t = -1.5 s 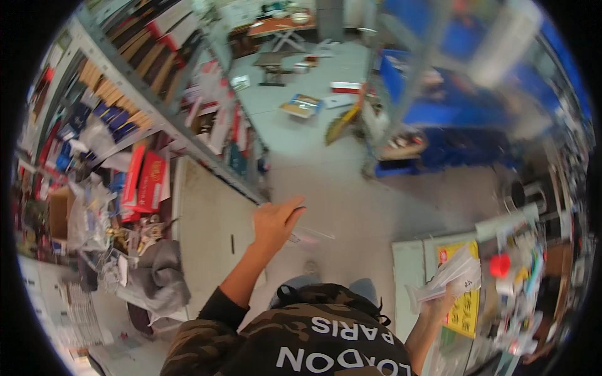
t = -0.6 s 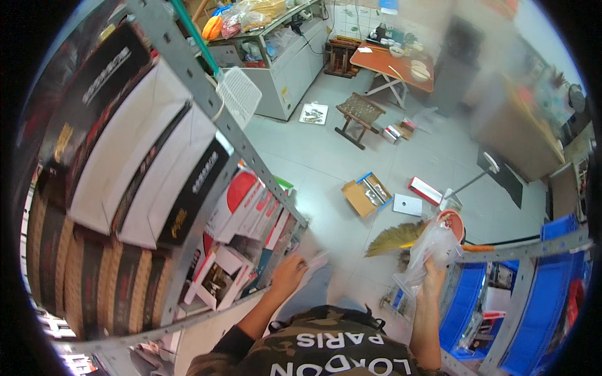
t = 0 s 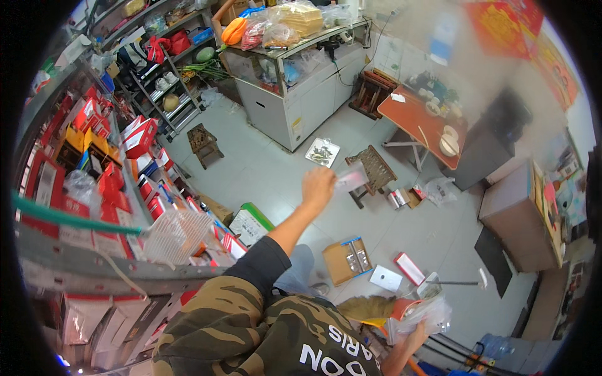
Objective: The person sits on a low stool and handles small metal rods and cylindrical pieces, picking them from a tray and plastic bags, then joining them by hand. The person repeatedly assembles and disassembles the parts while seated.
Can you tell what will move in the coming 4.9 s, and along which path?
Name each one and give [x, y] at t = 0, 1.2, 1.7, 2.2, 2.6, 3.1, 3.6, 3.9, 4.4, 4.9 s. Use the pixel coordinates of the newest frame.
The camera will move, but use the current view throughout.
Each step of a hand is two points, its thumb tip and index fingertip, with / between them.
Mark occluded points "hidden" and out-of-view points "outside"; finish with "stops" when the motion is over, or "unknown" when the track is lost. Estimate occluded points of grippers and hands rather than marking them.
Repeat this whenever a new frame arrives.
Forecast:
flat pack of zip bags with pink strip: [349, 179] [383, 91] [389, 84] hidden hidden hidden hidden hidden hidden hidden
bunch of clear plastic bags: [420, 318] [412, 178] [404, 123] [310, 83] [262, 110] [293, 154] [326, 191] [321, 200] [318, 214] [318, 215]
left hand: [334, 180]/[332, 180] [375, 99]/[375, 104] [304, 149]/[300, 151] [275, 204]/[277, 210] [369, 211]/[373, 214] [387, 206]/[389, 205] [372, 206]/[373, 207] [349, 209]/[349, 211] [341, 214]/[336, 219] [347, 240]/[344, 246]
right hand: [422, 317]/[426, 311] [410, 161]/[414, 165] [406, 120]/[408, 123] [315, 91]/[314, 92] [264, 112]/[258, 116] [298, 156]/[290, 161] [327, 190]/[325, 190] [320, 200]/[318, 198] [316, 208]/[313, 202] [346, 200]/[339, 203]

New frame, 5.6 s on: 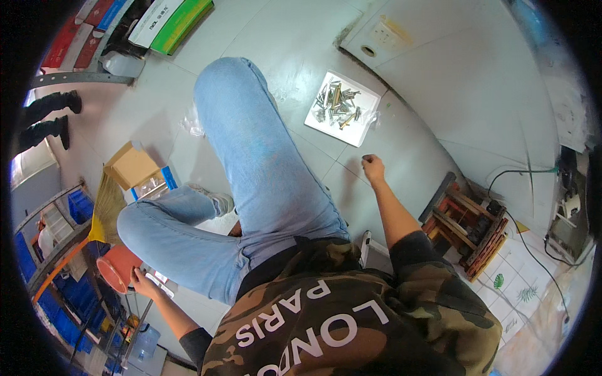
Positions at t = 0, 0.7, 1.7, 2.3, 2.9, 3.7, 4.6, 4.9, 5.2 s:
single clear zip bag: hidden hidden hidden hidden [190, 124] [125, 169] [213, 209] [183, 205] [162, 193]
left hand: [133, 267]/[132, 265] [115, 275]/[111, 273] [119, 255]/[111, 256] [203, 129]/[195, 131] [192, 124]/[192, 128] [118, 177]/[127, 170] [226, 223]/[218, 221] [180, 198]/[177, 194] [157, 191]/[156, 182]
right hand: [362, 161]/[363, 158] [331, 142]/[331, 135] [363, 125]/[364, 119] [278, 136]/[282, 136] [279, 219]/[279, 221] [131, 177]/[134, 143] [216, 219]/[221, 211] [194, 208]/[200, 198] [392, 104]/[391, 104]

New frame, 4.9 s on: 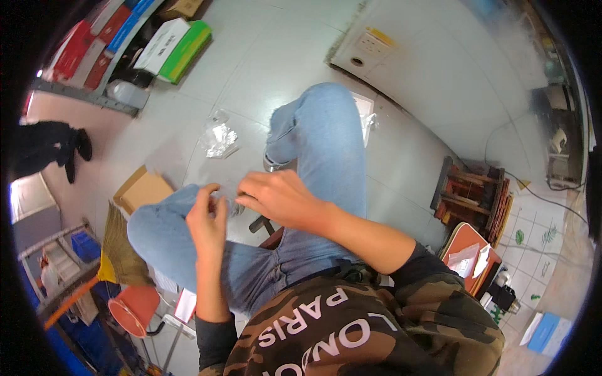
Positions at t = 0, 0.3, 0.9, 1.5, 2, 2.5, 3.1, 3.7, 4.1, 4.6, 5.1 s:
single clear zip bag: [227, 200] [191, 203] [220, 196] [224, 188] [176, 208] [197, 251] [210, 242] [218, 256] [230, 265] [239, 277] [244, 279]
clear zip bag of metal washers: hidden [369, 116] [364, 129] [382, 73] [211, 140] [200, 206] [202, 199] [195, 202] [215, 200] [211, 210] [213, 212]
left hand: [218, 199]/[215, 194] [186, 201]/[184, 193] [212, 203]/[212, 192] [192, 184]/[201, 182] [189, 138]/[185, 128] [200, 200]/[197, 207] [189, 209]/[183, 207] [178, 223]/[182, 209] [202, 224]/[209, 209] [218, 234]/[209, 205] [223, 234]/[205, 205]
right hand: [245, 194]/[250, 184] [387, 100]/[386, 101] [373, 129]/[373, 129] [388, 78]/[389, 70] [196, 112]/[187, 98] [177, 199]/[195, 198] [210, 195]/[213, 192] [211, 213]/[190, 189] [230, 212]/[219, 194] [234, 229]/[219, 208] [246, 231]/[228, 221]

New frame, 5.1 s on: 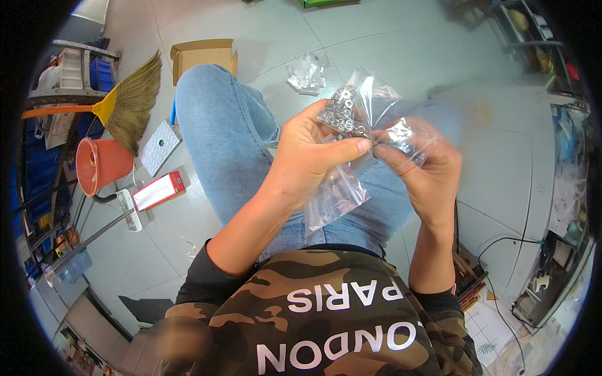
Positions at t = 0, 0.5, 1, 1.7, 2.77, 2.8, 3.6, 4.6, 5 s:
single clear zip bag: [336, 196] [337, 187] [265, 144] [284, 132] [323, 133] [325, 133] [334, 130] [328, 117] [335, 121]
clear zip bag of metal washers: [374, 115] [373, 114] [477, 134] [424, 152] stops
left hand: [370, 138]/[359, 103] [363, 135]/[359, 109] [284, 97]/[286, 99] [283, 71]/[293, 87] [305, 149]/[298, 150] [306, 147]/[297, 148] [324, 134]/[316, 129] [323, 129]/[321, 126] [329, 132]/[329, 128]
right hand: [382, 153]/[379, 133] [397, 128]/[393, 117] [482, 135]/[482, 133] [453, 158]/[451, 158] [348, 148]/[349, 143] [350, 148]/[350, 143] [342, 136]/[348, 146] [351, 125]/[339, 126] [351, 120]/[338, 119]

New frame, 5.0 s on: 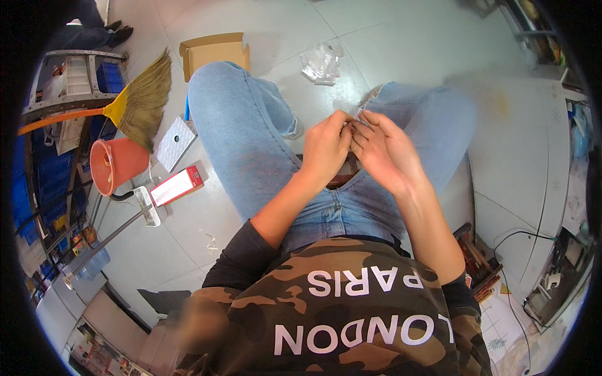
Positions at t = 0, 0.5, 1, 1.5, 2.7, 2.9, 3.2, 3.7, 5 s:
single clear zip bag: [354, 115] [349, 117] [351, 68] [307, 52] [320, 66] [320, 66] [320, 66] [330, 61] [333, 55]
small metal cylindrical pieces: hidden hidden hidden hidden hidden hidden hidden [425, 116] [417, 135]
left hand: [348, 126]/[347, 121] [339, 119]/[337, 115] [315, 40]/[325, 41] [297, 37]/[296, 34] [313, 52]/[314, 50] [314, 53]/[314, 51] [314, 54]/[314, 52] [322, 48]/[323, 46] [327, 44]/[326, 42]
right hand: [370, 114]/[357, 113] [400, 123]/[379, 110] [400, 95]/[382, 88] [471, 147]/[470, 136] [417, 140]/[423, 130] [425, 129]/[426, 131] [424, 120]/[425, 126] [422, 114]/[424, 121] [413, 132]/[416, 133]

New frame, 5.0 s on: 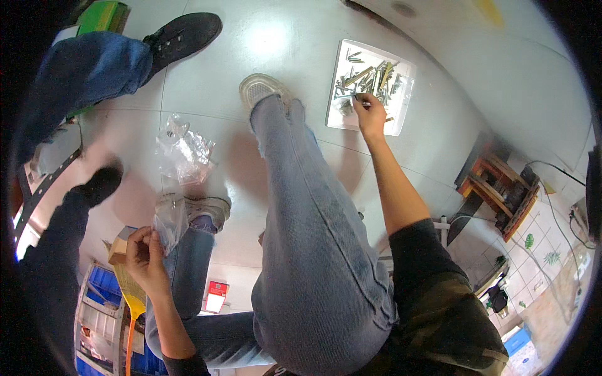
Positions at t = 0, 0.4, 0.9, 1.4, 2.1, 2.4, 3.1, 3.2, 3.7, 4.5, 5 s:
single clear zip bag: [170, 221] [175, 217] [178, 218] [178, 219] [177, 216] [161, 224] [155, 219] [154, 214] [163, 212] [164, 216] [177, 221]
small metal cylindrical pieces: [361, 100] [365, 75] [354, 72] [365, 78] [347, 72] [155, 238] [161, 192] [160, 192] [172, 189] [170, 195] hidden
left hand: [152, 232]/[150, 229] [158, 228]/[156, 222] [161, 227]/[159, 224] [163, 228]/[160, 224] [165, 228]/[162, 222] [162, 220]/[155, 209] [138, 230]/[136, 225] [137, 230]/[135, 226] [144, 226]/[141, 223] [146, 230]/[143, 226] [153, 231]/[151, 228]
right hand: [354, 103]/[358, 97] [362, 78]/[366, 73] [355, 79]/[355, 73] [360, 77]/[365, 75] [344, 70]/[349, 68] [169, 225]/[151, 224] [379, 46]/[381, 44] [380, 65]/[381, 60] [359, 62]/[362, 54] [373, 65]/[376, 61] [366, 66]/[363, 67]

